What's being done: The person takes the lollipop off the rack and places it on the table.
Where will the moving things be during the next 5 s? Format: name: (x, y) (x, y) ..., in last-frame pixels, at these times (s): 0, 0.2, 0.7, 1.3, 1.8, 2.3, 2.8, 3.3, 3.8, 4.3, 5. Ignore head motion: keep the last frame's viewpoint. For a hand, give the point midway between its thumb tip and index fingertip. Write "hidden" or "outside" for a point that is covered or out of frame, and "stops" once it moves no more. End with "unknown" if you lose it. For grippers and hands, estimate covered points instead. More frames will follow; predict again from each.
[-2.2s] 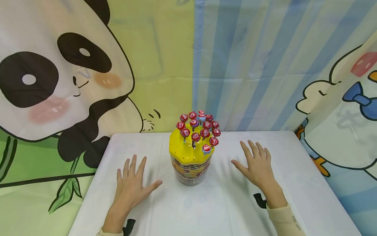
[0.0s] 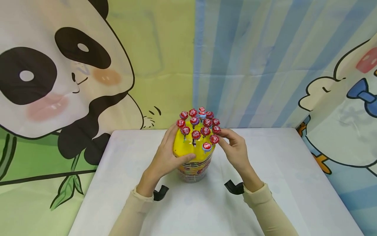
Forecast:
red lollipop: (217, 130) (217, 130) (217, 130) (227, 122) (242, 120) (245, 126) (239, 136) (236, 139) stops
right hand: (214, 136) (214, 136) (214, 136) (223, 127) (239, 125) (243, 130) (238, 141) (237, 143) (240, 142) (234, 136) (214, 145)

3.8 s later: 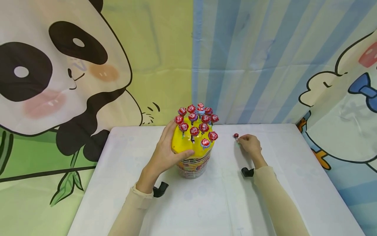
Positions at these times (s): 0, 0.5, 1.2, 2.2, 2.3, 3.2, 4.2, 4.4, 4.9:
red lollipop: (213, 136) (213, 136) (213, 136) (217, 132) (219, 131) (246, 127) (242, 136) stops
right hand: (239, 139) (233, 133) (212, 142) (214, 138) (216, 138) (244, 133) (243, 140) stops

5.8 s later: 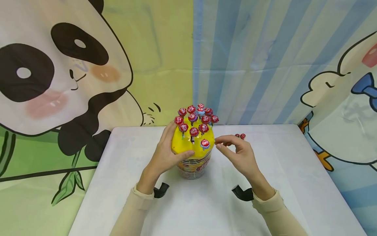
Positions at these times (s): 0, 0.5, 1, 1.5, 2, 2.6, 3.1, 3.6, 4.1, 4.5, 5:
blue and red lollipop: (205, 144) (205, 144) (204, 144) (207, 141) (227, 131) (250, 128) (251, 131) (249, 136) stops
right hand: (217, 144) (204, 151) (203, 150) (204, 147) (224, 138) (248, 134) (250, 137) (250, 140) (249, 141) (251, 138) (234, 127)

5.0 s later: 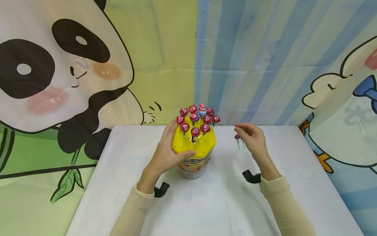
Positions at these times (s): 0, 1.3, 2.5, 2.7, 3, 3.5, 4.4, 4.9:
red lollipop: (216, 119) (216, 119) (249, 118) (258, 122) (259, 130) (256, 136) stops
right hand: (235, 128) (212, 124) (248, 124) (257, 128) (259, 134) (257, 140) (256, 140) (244, 130)

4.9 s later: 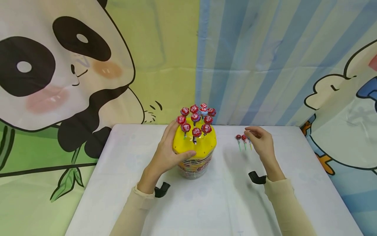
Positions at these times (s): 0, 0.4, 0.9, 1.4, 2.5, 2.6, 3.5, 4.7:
red lollipop: (206, 128) (206, 128) (205, 129) (211, 125) (269, 123) (269, 125) (261, 137) hidden
right hand: (245, 130) (219, 135) (203, 135) (208, 132) (266, 130) (267, 131) (263, 142) (257, 133)

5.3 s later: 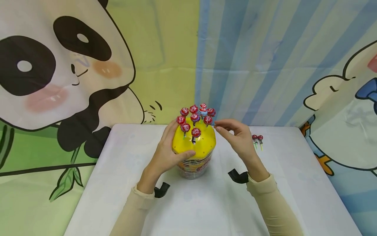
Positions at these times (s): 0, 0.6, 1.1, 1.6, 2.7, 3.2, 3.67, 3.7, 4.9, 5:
red lollipop: (208, 120) (207, 120) (214, 116) (242, 116) (270, 134) (267, 137) stops
right hand: (216, 127) (206, 128) (210, 124) (238, 125) (269, 140) (267, 143) (267, 143) (267, 143) (268, 142) (267, 139)

